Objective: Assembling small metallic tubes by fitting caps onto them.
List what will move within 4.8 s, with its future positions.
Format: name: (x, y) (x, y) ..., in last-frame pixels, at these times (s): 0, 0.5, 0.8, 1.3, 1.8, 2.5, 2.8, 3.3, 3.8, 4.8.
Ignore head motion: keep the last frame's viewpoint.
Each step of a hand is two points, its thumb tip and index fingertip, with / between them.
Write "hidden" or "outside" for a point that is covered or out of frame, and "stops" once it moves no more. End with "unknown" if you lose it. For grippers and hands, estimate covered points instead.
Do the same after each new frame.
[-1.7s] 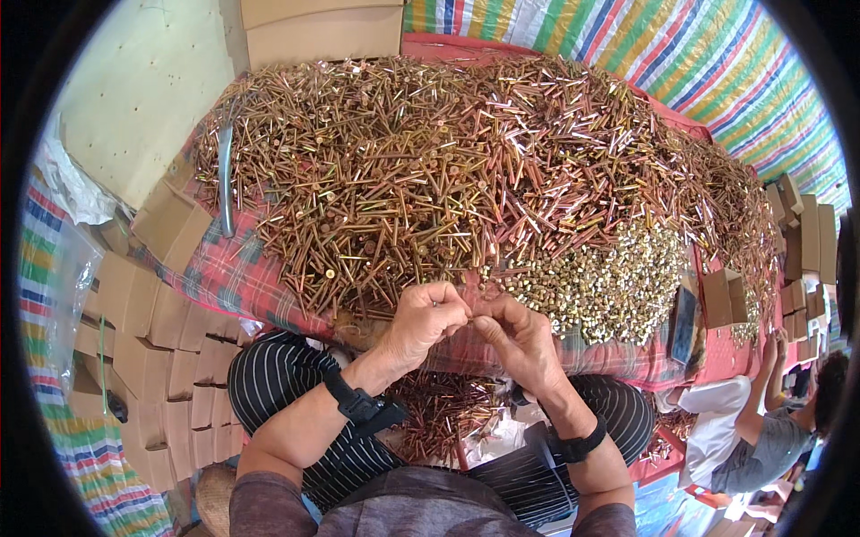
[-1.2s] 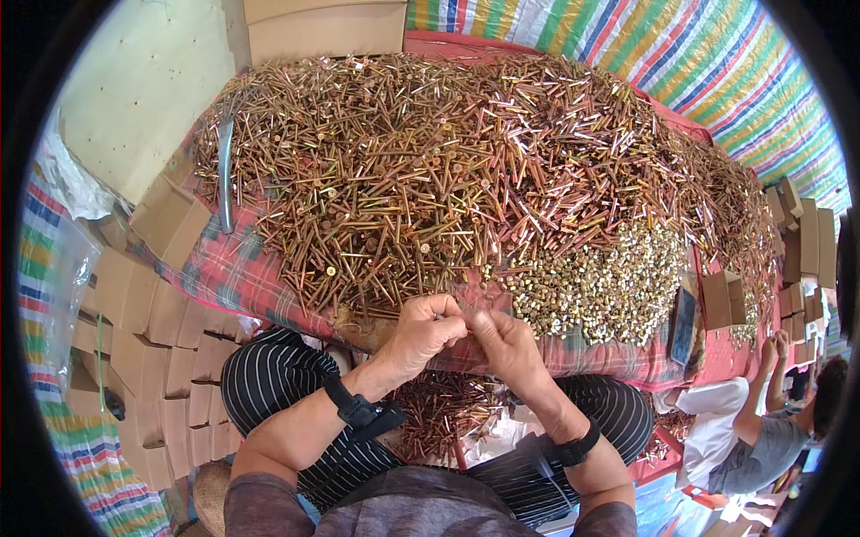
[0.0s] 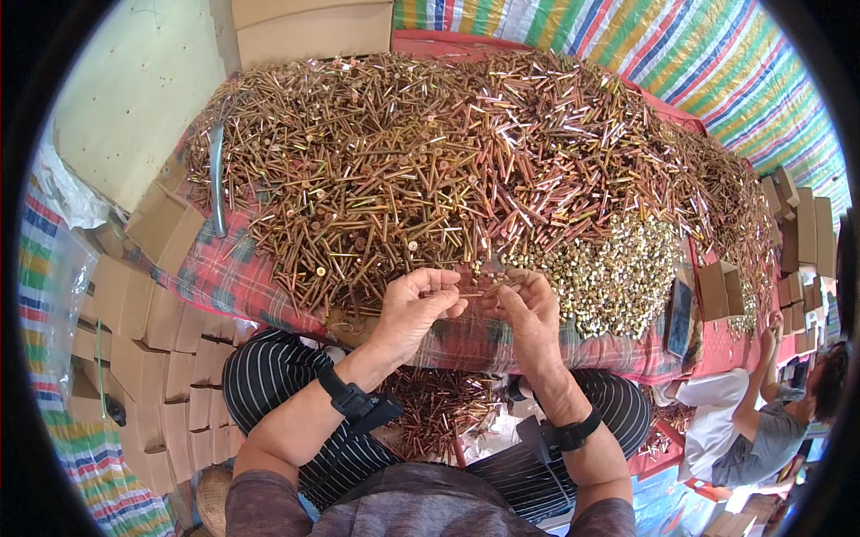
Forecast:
copper-colored metal tube: (473, 295) (475, 293) (471, 297) (460, 296) (468, 304) (462, 316) (464, 315) hidden hidden hidden
left hand: (455, 292)/(457, 279) (455, 296)/(461, 285) (462, 305)/(469, 298) (453, 299)/(457, 297) (460, 302)/(463, 302) (457, 314)/(459, 314) (459, 314)/(461, 313) (460, 337)/(453, 330) (436, 275)/(433, 265) (455, 279)/(449, 274)
right hand: (504, 286)/(507, 274) (502, 288)/(504, 277) (483, 292)/(479, 287) (485, 295)/(483, 292) (479, 307)/(477, 297) (473, 311)/(479, 315) (472, 310)/(477, 318) (480, 302)/(492, 306) (479, 256)/(491, 252) (497, 280)/(506, 260)

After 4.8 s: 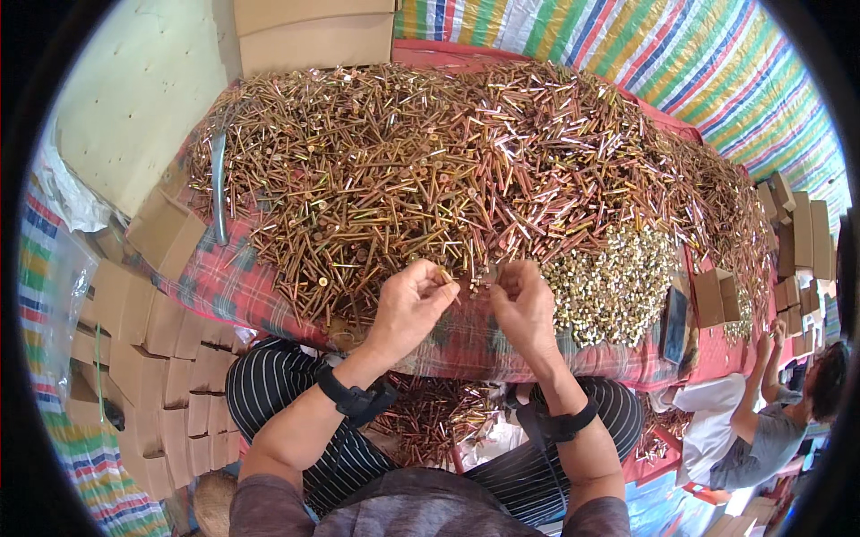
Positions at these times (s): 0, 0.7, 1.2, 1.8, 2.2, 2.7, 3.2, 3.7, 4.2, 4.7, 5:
copper-colored metal tube: (492, 282) (503, 282) (462, 284) (460, 288) (460, 292) (456, 298) (453, 299) (458, 316) (457, 325) stops
brass-colored bolt: (445, 277) (469, 294) (440, 283) (425, 282) (427, 288) hidden hidden hidden hidden hidden hidden
left hand: (454, 289)/(449, 284) (452, 291)/(445, 283) (439, 282)/(430, 273) (441, 283)/(437, 276) (447, 290)/(445, 283) (444, 296)/(449, 293) (444, 300)/(445, 298) (450, 316)/(456, 313) (451, 324)/(456, 323) stops
right hand: (495, 290)/(504, 270) (500, 287)/(505, 263) (493, 300)/(497, 269) (502, 315)/(490, 288) (499, 315)/(488, 289) (485, 301)/(483, 295) (476, 298)/(474, 292) (470, 316)/(467, 313) (467, 324)/(473, 327) (466, 325)/(469, 318) (467, 319)/(467, 312)

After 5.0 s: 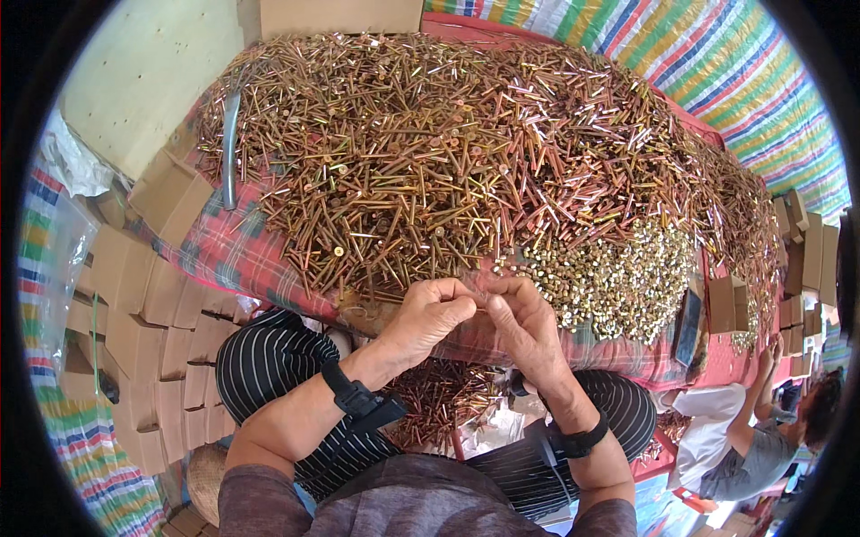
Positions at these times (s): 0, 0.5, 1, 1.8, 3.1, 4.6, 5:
copper-colored metal tube: hidden hidden (506, 240) (512, 278) (479, 282) (482, 305) hidden
left hand: (474, 306)/(478, 305) (478, 343)/(480, 339) (467, 268)/(472, 261) (487, 292)/(494, 282) (470, 283)/(473, 278) (477, 306)/(477, 304) (474, 327)/(478, 329)
right hand: (491, 302)/(492, 294) (498, 298)/(508, 305) (502, 258)/(508, 233) (511, 280)/(528, 258) (508, 277)/(502, 273) (488, 300)/(490, 309) (482, 316)/(491, 328)

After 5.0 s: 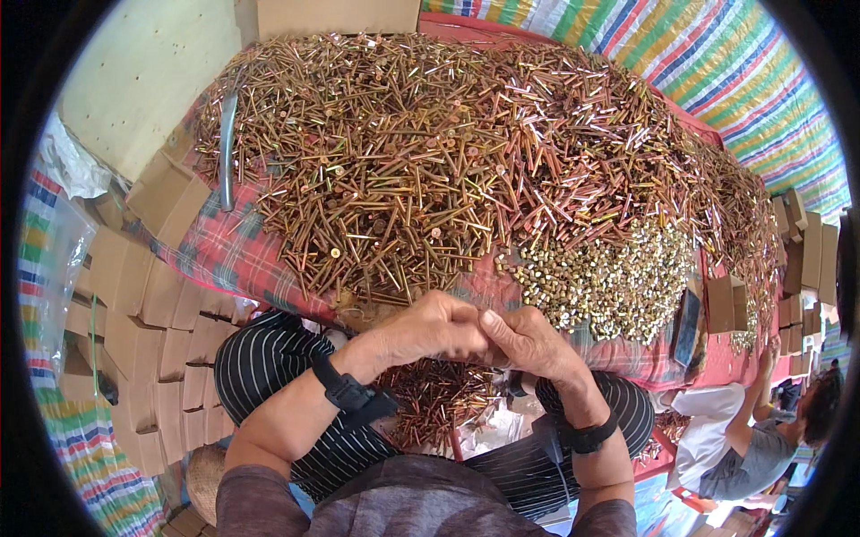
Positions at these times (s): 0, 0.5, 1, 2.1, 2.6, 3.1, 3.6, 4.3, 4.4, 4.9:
copper-colored metal tube: hidden hidden (508, 230) (477, 282) (482, 282) (471, 275) (471, 279) (481, 288) (480, 290) (479, 298)
brass-colored bolt: hidden hidden hidden (455, 247) (467, 260) (449, 286) hidden hidden hidden hidden
small brass cap: hidden hidden hidden hidden hidden hidden (497, 270) (493, 287) (492, 289) hidden
left hand: (471, 329)/(474, 331) (432, 273)/(433, 267) (434, 273)/(434, 272) (444, 235)/(458, 238) (463, 246)/(472, 248) (455, 274)/(469, 274) (465, 278)/(465, 279) (472, 287)/(473, 286) (472, 289)/(473, 287) (472, 297)/(471, 297)
right hand: (478, 318)/(488, 330) (508, 274)/(510, 264) (506, 243)/(514, 228) (492, 307)/(487, 298) (494, 304)/(489, 291) (512, 279)/(511, 271) (511, 273)/(513, 265) (498, 294)/(498, 287) (498, 293)/(498, 288) (496, 300)/(495, 287)

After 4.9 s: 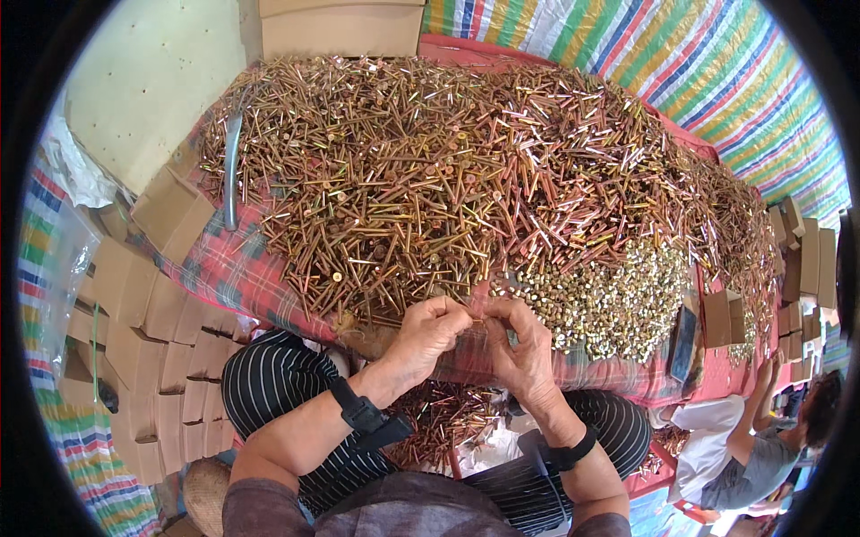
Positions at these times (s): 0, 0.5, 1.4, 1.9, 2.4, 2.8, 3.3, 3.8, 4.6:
copper-colored metal tube: hidden hidden (498, 290) (516, 287) (505, 297) (470, 303) (468, 306) (476, 310) (479, 332)
left hand: (469, 319)/(468, 318) (470, 319)/(469, 320) (459, 310)/(464, 305) (475, 293)/(482, 296) (480, 312)/(489, 307) (465, 306)/(471, 302) (460, 305)/(463, 303) (467, 308)/(469, 306) (471, 327)/(467, 329)
right hand: (492, 321)/(491, 309) (491, 320)/(492, 329) (503, 304)/(511, 284) (511, 299)/(515, 281) (503, 300)/(511, 280) (513, 293)/(514, 287) (503, 296)/(502, 294) (497, 310)/(491, 300) (482, 324)/(487, 338)

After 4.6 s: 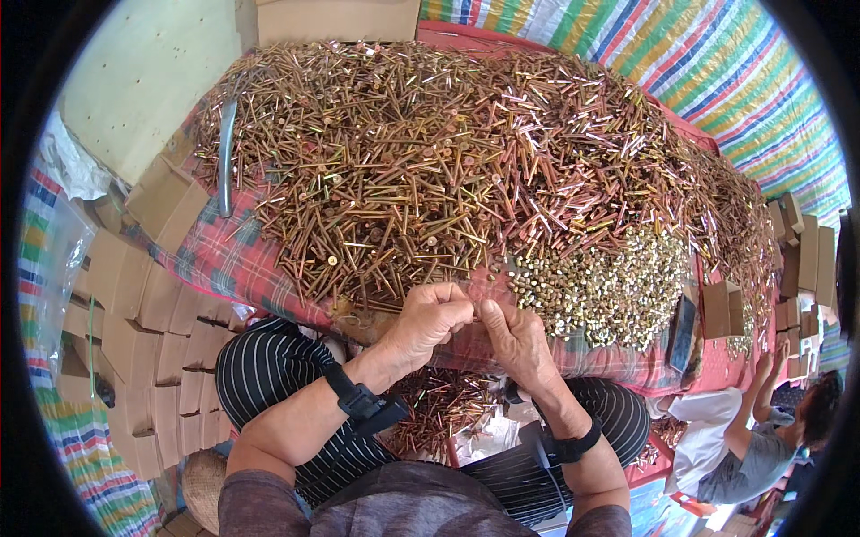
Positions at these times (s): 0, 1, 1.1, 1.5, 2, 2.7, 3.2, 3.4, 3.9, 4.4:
copper-colored metal tube: hidden hidden hidden hidden (533, 209) (515, 254) (485, 280) (486, 284) (500, 288) (494, 292)
brass-colored bolt: hidden hidden hidden hidden hidden (462, 269) (478, 264) (480, 267) hidden hidden
left hand: (469, 313)/(465, 315) (434, 273)/(427, 267) (434, 273)/(426, 267) (446, 281)/(442, 274) (453, 281)/(455, 269) (461, 276)/(465, 256) (469, 285)/(476, 272) (475, 287)/(484, 273) (474, 295)/(483, 290) (473, 299)/(478, 295)
right hand: (481, 310)/(485, 324) (478, 276)/(488, 262) (468, 280)/(481, 262) (479, 285)/(487, 273) (532, 249)/(530, 231) (520, 264)/(521, 250) (497, 298)/(496, 281) (489, 311)/(489, 271) (512, 285)/(527, 264) (507, 289)/(518, 275)

